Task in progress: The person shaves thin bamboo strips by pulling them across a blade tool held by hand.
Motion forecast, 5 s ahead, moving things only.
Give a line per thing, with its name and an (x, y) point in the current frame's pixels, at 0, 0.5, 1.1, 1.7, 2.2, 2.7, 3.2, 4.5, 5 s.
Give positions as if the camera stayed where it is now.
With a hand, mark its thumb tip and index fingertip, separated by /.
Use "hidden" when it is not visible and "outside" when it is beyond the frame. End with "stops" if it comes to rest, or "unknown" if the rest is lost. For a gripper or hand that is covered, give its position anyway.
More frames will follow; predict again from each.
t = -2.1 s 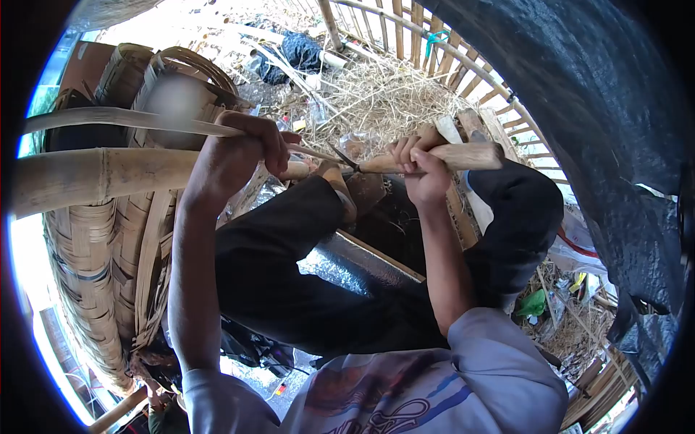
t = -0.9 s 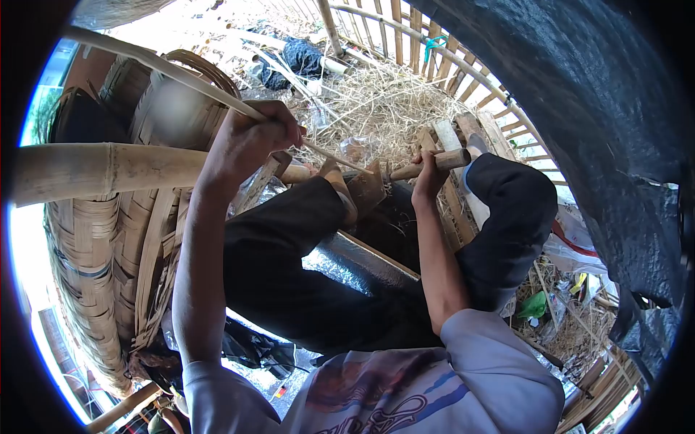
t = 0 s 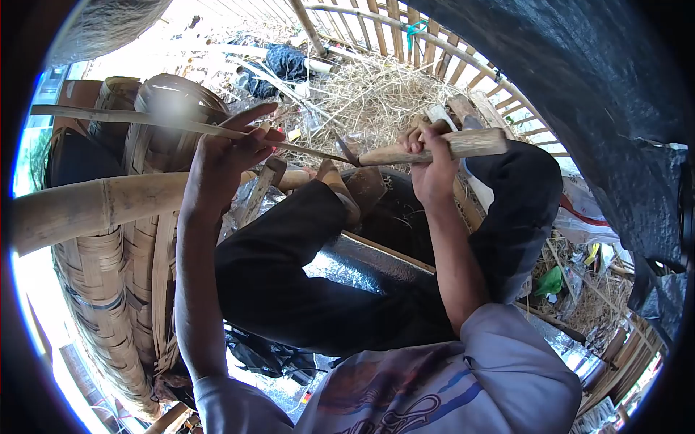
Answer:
thin bamboo strip: (226, 132) (237, 126) (240, 124) (245, 118) (245, 120) (241, 118) (239, 117) (234, 119) (232, 120)
left hand: (263, 128)/(274, 113) (271, 120)/(280, 114) (270, 114)/(278, 107) (276, 112)/(284, 105) (274, 115)/(283, 107) (271, 114)/(280, 108) (269, 108)/(278, 102) (265, 114)/(272, 106) (263, 113)/(270, 107)
right hand: (424, 128)/(429, 137) (411, 123)/(420, 130) (409, 131)/(416, 141) (394, 140)/(400, 147) (394, 138)/(401, 144) (392, 151)/(397, 154) (394, 143)/(399, 146) (411, 128)/(411, 139) (403, 134)/(406, 144)

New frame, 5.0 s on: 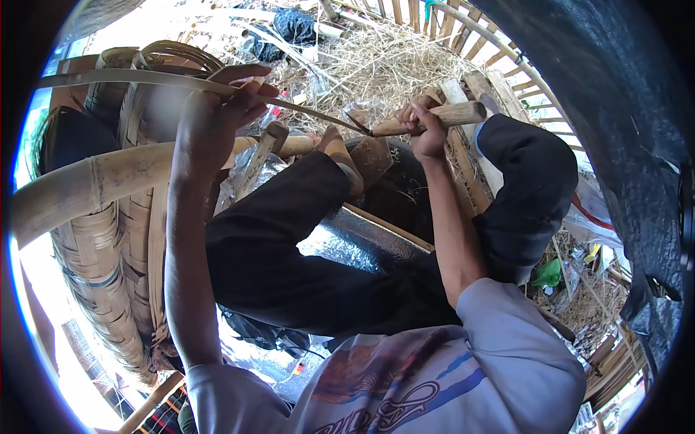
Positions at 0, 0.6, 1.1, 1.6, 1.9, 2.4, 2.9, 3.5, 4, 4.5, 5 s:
left hand: (256, 80)/(266, 72) (264, 78)/(274, 70) (258, 81)/(268, 73) (254, 85)/(265, 76) (255, 82)/(265, 74) (263, 93)/(272, 84) (266, 91)/(276, 84) (267, 86)/(279, 75) (263, 89)/(273, 79) (263, 91)/(274, 84) (270, 83)/(283, 75)
right hand: (416, 107)/(419, 119) (406, 105)/(412, 113) (412, 100)/(415, 111) (401, 105)/(406, 114) (404, 99)/(409, 110) (415, 100)/(417, 110) (401, 110)/(406, 119) (412, 106)/(418, 112) (415, 98)/(416, 110) (401, 103)/(407, 108) (392, 108)/(397, 115)

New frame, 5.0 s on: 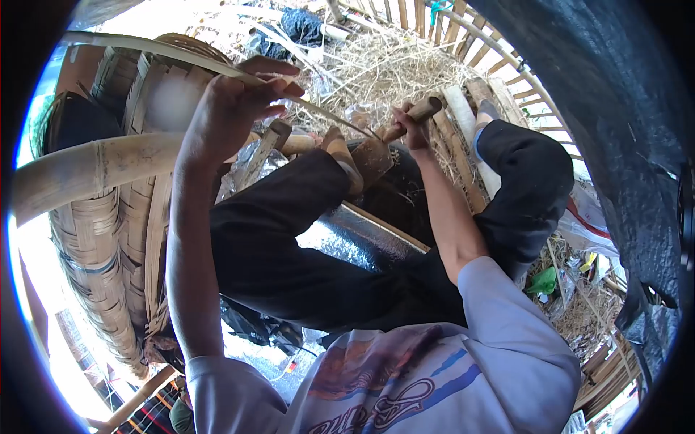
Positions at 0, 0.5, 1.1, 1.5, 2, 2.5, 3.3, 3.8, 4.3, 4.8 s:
thin bamboo strip: (243, 76) (240, 77) (233, 78) (225, 96) (227, 101) (230, 97) (225, 94) (227, 93) (248, 70) (239, 100)
wooden-handled knife: (396, 131) (399, 132) (402, 135) (419, 138) (393, 132) (390, 144) (399, 148) (386, 138) (404, 132) (421, 136)
left hand: (282, 76)/(294, 69) (281, 76)/(292, 71) (272, 80)/(280, 74) (256, 98)/(262, 91) (267, 114)/(278, 114) (271, 116)/(280, 116) (267, 110)/(273, 111) (265, 105)/(271, 110) (288, 84)/(300, 83) (288, 82)/(288, 116)
right hand: (395, 109)/(399, 116) (401, 109)/(408, 116) (405, 115)/(410, 121) (428, 124)/(432, 123) (406, 122)/(411, 122) (391, 140)/(396, 140) (399, 140)/(405, 143) (396, 131)/(405, 134) (437, 117)/(448, 123) (452, 116)/(461, 124)

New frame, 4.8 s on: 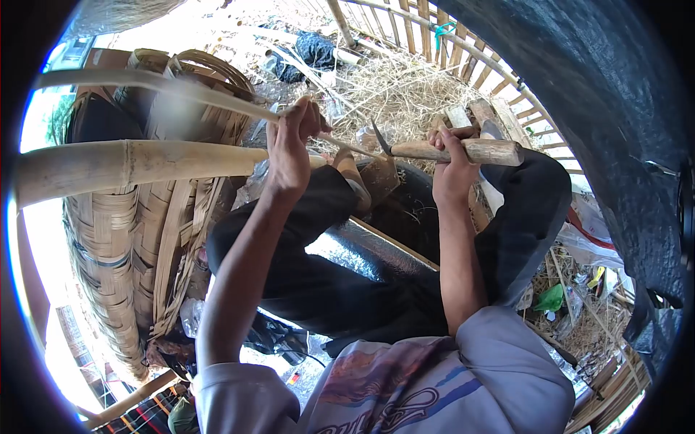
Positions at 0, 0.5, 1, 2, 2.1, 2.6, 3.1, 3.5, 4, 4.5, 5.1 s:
thin bamboo strip: (263, 114) (258, 157) (257, 158) (257, 155) (258, 155) (263, 156) (270, 153) (273, 154) (277, 153) (272, 155) (266, 152)
wooden-handled knife: (418, 150) (394, 174) (389, 174) (399, 172) (391, 172) (397, 167) (400, 160) (408, 154) (411, 150) (405, 148) (415, 146)
left hand: (303, 101)/(302, 130) (276, 129)/(283, 161) (275, 130)/(285, 163) (281, 130)/(287, 165) (282, 128)/(288, 162) (289, 127)/(296, 161) (299, 129)/(299, 163) (302, 132)/(302, 166) (314, 139)/(320, 140) (309, 142)/(315, 143) (294, 133)/(293, 164)
right hand: (445, 132)/(453, 138) (414, 164)/(430, 173) (403, 168)/(415, 177) (408, 161)/(416, 168) (410, 173)/(422, 180) (405, 162)/(414, 167) (398, 153)/(405, 158) (402, 144)/(409, 148) (404, 136)/(411, 140) (415, 131)/(419, 137) (439, 123)/(439, 132)

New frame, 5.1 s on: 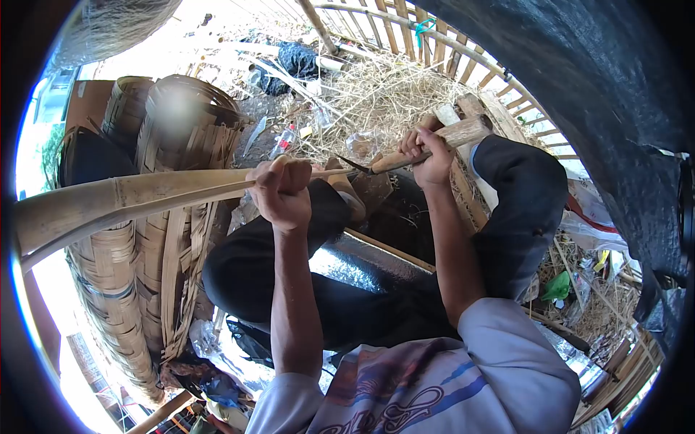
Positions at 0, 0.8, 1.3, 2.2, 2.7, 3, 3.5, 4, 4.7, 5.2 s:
thin bamboo strip: (245, 184) (254, 178) (257, 177) (255, 176) (257, 176) (255, 177) (252, 179) (229, 152) (218, 159) (230, 227)
wooden-handled knife: (400, 157) (394, 160) (395, 156) (393, 159) (400, 159) (403, 154) (400, 161) (411, 171) (419, 208) (401, 201)
left hand: (270, 163)/(274, 193) (295, 163)/(301, 161) (289, 157)/(289, 186) stops
right hand: (422, 130)/(423, 139) (406, 137)/(411, 146) (394, 136)/(400, 143) (396, 141)/(405, 146) (399, 140)/(405, 142) (426, 129)/(427, 139) (408, 140)/(412, 145) (417, 149)/(421, 155) (418, 181)/(419, 188) (417, 183)/(423, 188)

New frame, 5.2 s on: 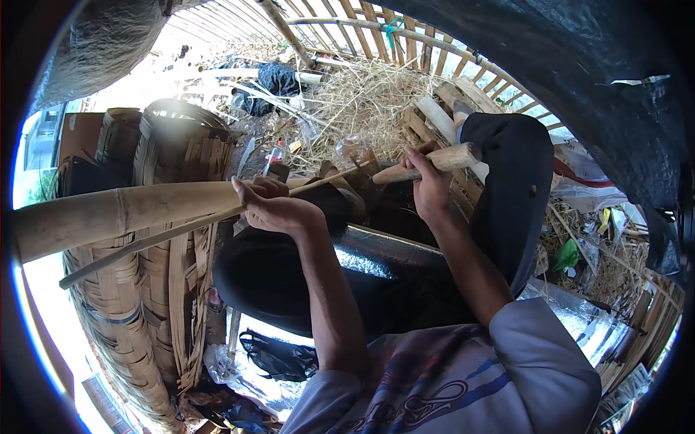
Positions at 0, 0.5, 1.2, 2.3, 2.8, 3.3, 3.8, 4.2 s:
thin bamboo strip: (237, 210) (238, 206) (241, 196) (242, 190) stops
wooden-handled knife: (399, 173) (373, 184) (380, 176) (383, 172) (382, 166) (379, 168) (377, 159) (378, 165)
left hand: (233, 182)/(263, 204) (233, 183)/(262, 203) (238, 168)/(266, 193) (239, 164)/(266, 190) stops
right hand: (411, 152)/(417, 157) (375, 184)/(388, 189) (374, 178)/(384, 180) (380, 172)/(390, 174) (378, 164)/(385, 166) (381, 168)/(388, 169) (377, 157)/(385, 158) (379, 164)/(386, 165)

